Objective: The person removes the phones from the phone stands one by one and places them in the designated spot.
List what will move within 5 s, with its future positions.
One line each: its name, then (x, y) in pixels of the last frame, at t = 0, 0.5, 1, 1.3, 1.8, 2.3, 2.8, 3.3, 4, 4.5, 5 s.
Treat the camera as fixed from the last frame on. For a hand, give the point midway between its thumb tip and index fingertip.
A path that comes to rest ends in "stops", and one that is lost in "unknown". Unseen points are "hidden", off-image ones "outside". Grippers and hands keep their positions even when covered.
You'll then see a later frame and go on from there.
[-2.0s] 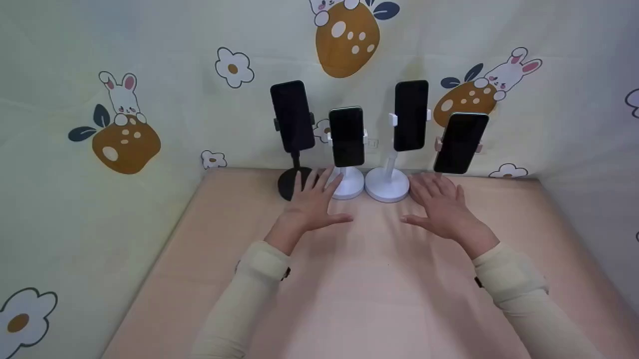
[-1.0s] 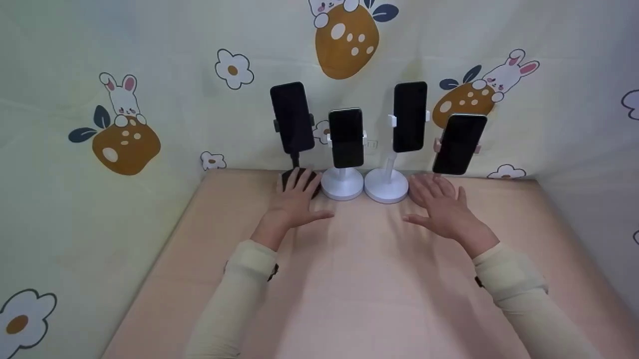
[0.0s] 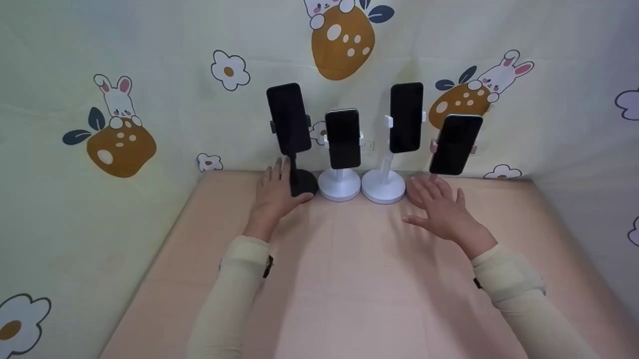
black phone stand: (294, 166) (294, 166) (294, 166) (294, 166) (294, 166) (294, 166) (293, 167) (287, 169) (289, 171) (293, 176) (308, 181)
black smartphone: (289, 119) (289, 119) (289, 119) (289, 119) (289, 119) (289, 119) (289, 119) (288, 120) (288, 116) (300, 121) (321, 127)
left hand: (296, 179) (290, 171) (286, 166) (284, 163) (282, 158) (285, 152) (287, 150) (282, 150) (285, 152) (291, 161) (308, 169)

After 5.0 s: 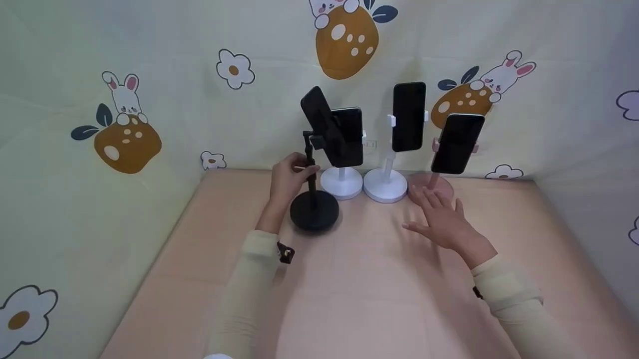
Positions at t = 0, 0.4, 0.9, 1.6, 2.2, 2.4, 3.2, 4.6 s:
black phone stand: (312, 178) (321, 184) stops
black smartphone: (324, 126) (338, 134) stops
left hand: (311, 167) (322, 173) (325, 174) (321, 169) (315, 163) (315, 162) (315, 160) (331, 162)

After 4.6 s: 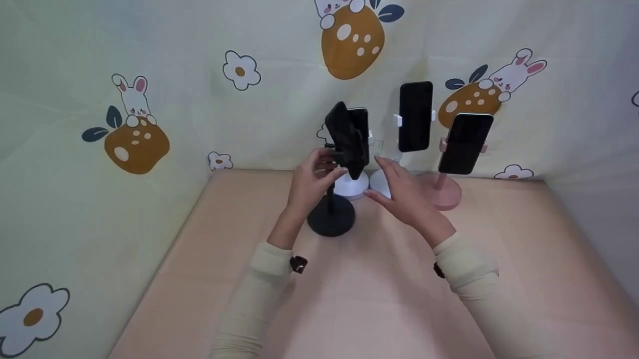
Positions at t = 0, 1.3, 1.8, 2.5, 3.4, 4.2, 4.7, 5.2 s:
right hand: (366, 177) (353, 162) (350, 157) (348, 156) (348, 157) stops

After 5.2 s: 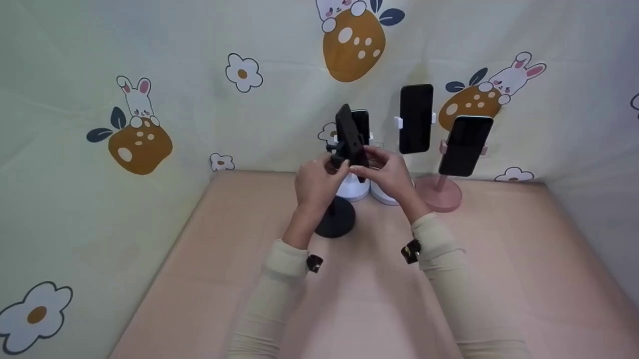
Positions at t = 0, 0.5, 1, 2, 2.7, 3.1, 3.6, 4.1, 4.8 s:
black smartphone: (352, 142) (352, 143) (352, 143) (353, 145) (356, 149) (357, 150) (361, 150) stops
left hand: (339, 166) (339, 167) (339, 166) (338, 167) (331, 167) (321, 165) (324, 168) (332, 172) (330, 176)
right hand: (354, 159) (354, 160) (354, 160) (355, 161) (356, 165) (357, 166) (360, 167) stops

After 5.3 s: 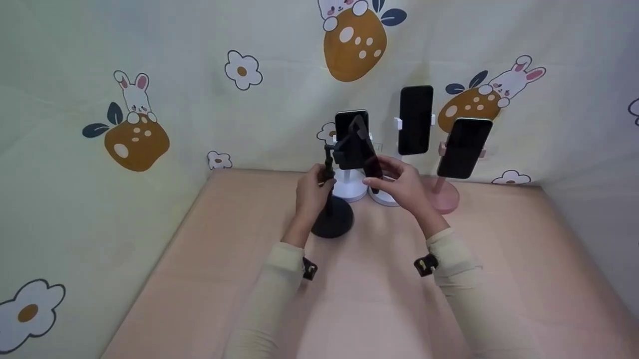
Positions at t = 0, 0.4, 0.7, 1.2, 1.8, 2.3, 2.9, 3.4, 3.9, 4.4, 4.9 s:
black phone stand: (329, 188) (330, 188) (329, 188) (328, 188) (315, 184) (310, 179) (303, 174) stops
black smartphone: (368, 155) (374, 156) (378, 158) (380, 159) (382, 162) (387, 163) (395, 164) (398, 166) (402, 169) (409, 172) (414, 175)
left hand: (329, 176) (329, 176) (329, 175) (327, 175) (312, 170) (308, 166) (301, 160) (300, 159) (301, 159) (297, 162) (295, 166)
right hand: (366, 170) (372, 173) (376, 174) (379, 174) (383, 177) (388, 179) (396, 180) (399, 182) (404, 184) (410, 187) (413, 191)

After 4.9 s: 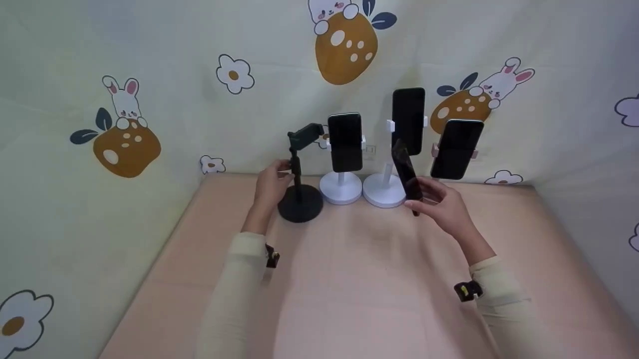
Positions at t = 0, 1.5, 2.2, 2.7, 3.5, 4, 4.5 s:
black smartphone: (407, 177) (422, 182) (429, 186) (436, 188) (445, 194) (449, 198) (453, 199)
left hand: (288, 170) (293, 182) (298, 185) (302, 191) (303, 195) stops
right hand: (407, 193) (423, 197) (430, 198) (436, 201) (445, 206) (450, 209) (454, 211)

